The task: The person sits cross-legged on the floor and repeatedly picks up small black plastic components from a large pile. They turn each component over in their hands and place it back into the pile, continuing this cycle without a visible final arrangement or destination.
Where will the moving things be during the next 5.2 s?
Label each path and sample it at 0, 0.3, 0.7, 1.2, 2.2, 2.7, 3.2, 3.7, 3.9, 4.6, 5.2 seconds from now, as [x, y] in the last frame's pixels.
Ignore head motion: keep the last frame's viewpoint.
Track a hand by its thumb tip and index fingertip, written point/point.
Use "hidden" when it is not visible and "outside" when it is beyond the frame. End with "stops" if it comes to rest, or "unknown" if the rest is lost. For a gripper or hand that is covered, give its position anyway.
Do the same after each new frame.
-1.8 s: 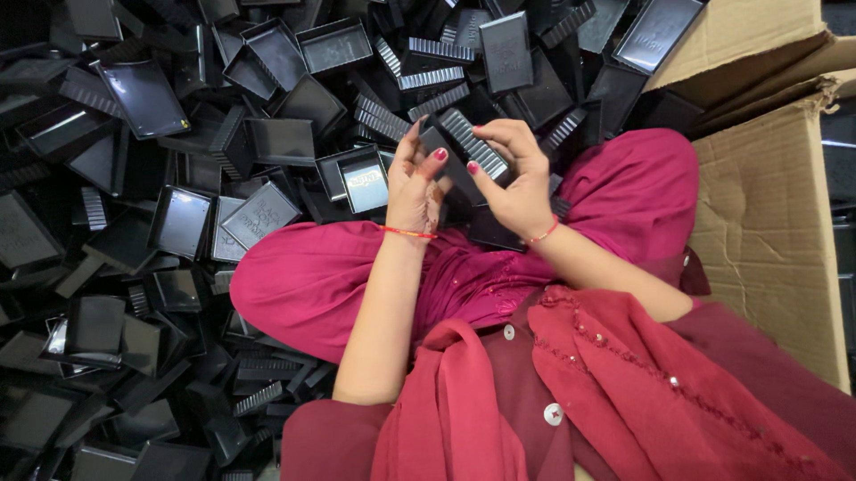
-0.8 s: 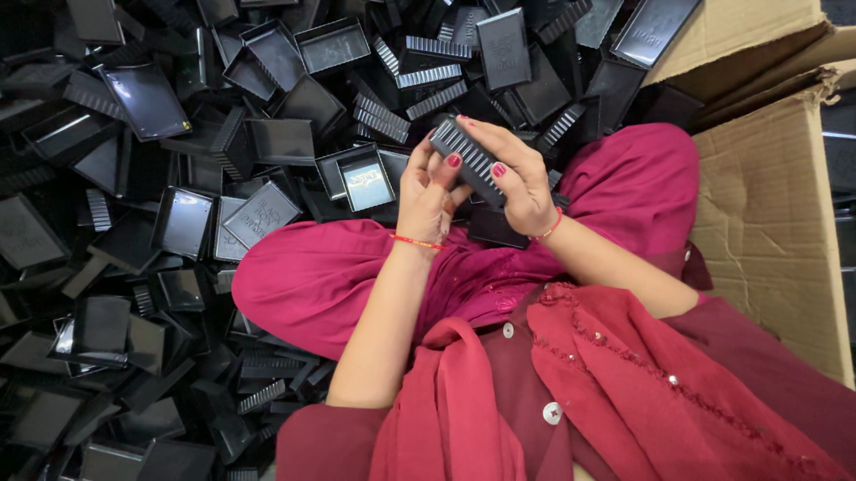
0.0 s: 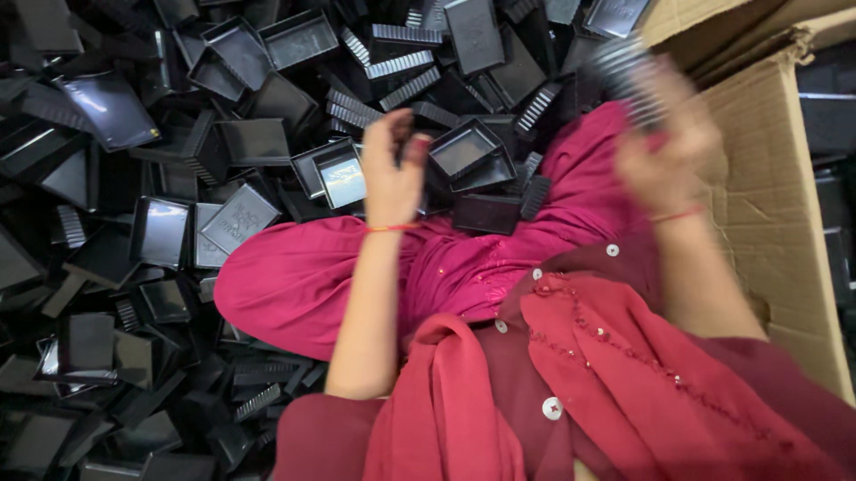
black ribbed plastic case half: [405, 37] [405, 37] [405, 37] [427, 63] [444, 119] [434, 136] [461, 189] outside hidden hidden hidden
black plastic case lid: [284, 103] [284, 103] [284, 103] [287, 90] [429, 154] [427, 146] [455, 205] outside hidden hidden hidden
black ribbed plastic case half: [399, 64] [399, 64] [399, 64] [399, 64] [399, 64] [399, 64] [399, 64] [399, 64] [399, 64] [406, 86] [501, 99]
left hand: [425, 139]/[405, 117] [294, 139]/[291, 134] [220, 144]/[211, 142] [295, 94]/[264, 63] [424, 149]/[411, 104] [433, 147]/[401, 113] [426, 159]/[423, 165] [364, 133]/[368, 131] [303, 125]/[298, 122] [321, 123]/[326, 115] [369, 112]/[360, 88]
right hand: [637, 133]/[647, 94] [829, 193]/[841, 167] [496, 81]/[496, 35] [449, 102]/[446, 89] [464, 138]/[444, 88] [460, 146]/[435, 108] [467, 217]/[452, 183] [848, 120]/outside [645, 97]/[649, 74] [436, 102]/[422, 80] [525, 73]/[470, 77]

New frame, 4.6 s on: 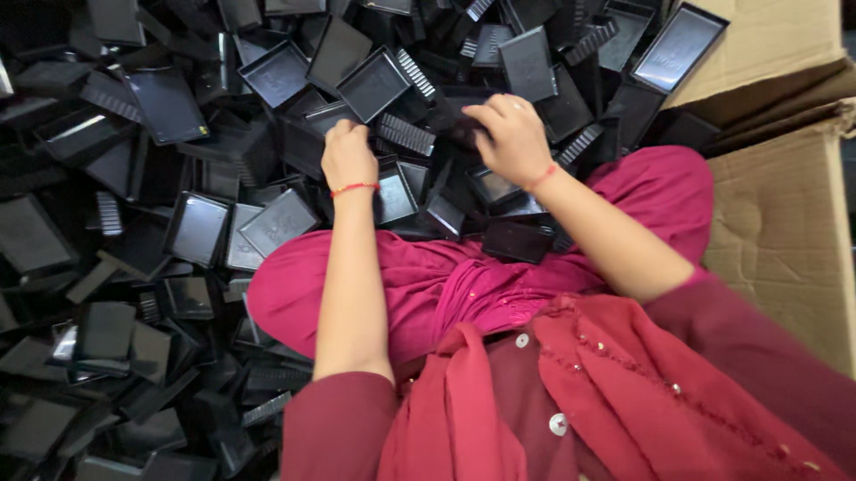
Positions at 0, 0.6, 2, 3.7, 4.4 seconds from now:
black ribbed plastic case half: [457, 118] [554, 142] [499, 179] outside hidden
black plastic case lid: hidden [433, 151] [477, 189] outside hidden
black ribbed plastic case half: [528, 64] [528, 64] [528, 64] [528, 64] [537, 93]
left hand: [361, 140]/[366, 133] [417, 138]/[410, 113] [495, 205]/[465, 147] [348, 158]/[343, 156] [319, 137]/[308, 136]
right hand: [480, 134]/[470, 112] [575, 118]/[521, 115] [513, 198]/[498, 158] [798, 165]/[820, 136] [532, 134]/[524, 87]

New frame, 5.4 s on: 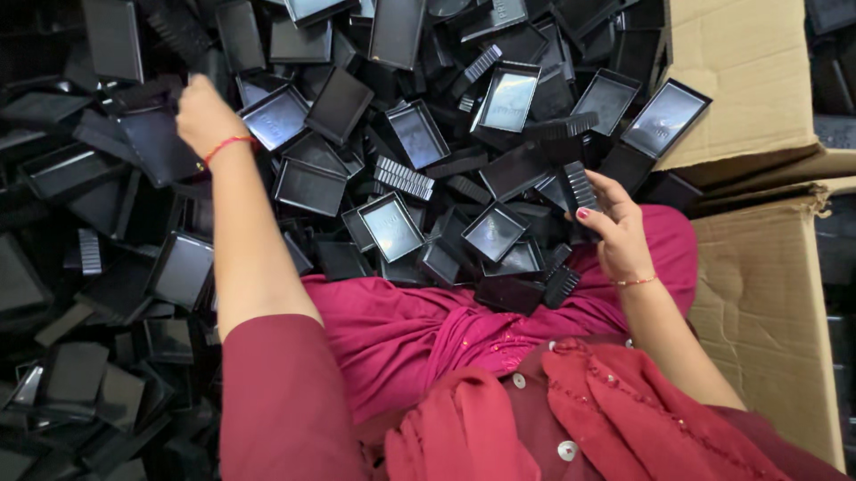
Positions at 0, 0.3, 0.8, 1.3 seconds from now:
black ribbed plastic case half: [578, 195] [552, 212] [551, 217] [517, 259]
black plastic case lid: hidden [230, 113] [507, 203] [482, 246]
glossy black tray with yellow dot: [160, 140] [179, 146] [208, 175] [208, 175]
left hand: [197, 88]/[188, 74] [251, 135]/[244, 130] [518, 247]/[493, 200] [497, 271]/[455, 195]
right hand: [580, 212]/[582, 174] [555, 219]/[547, 182] [533, 225]/[539, 175] [518, 269]/[509, 216]

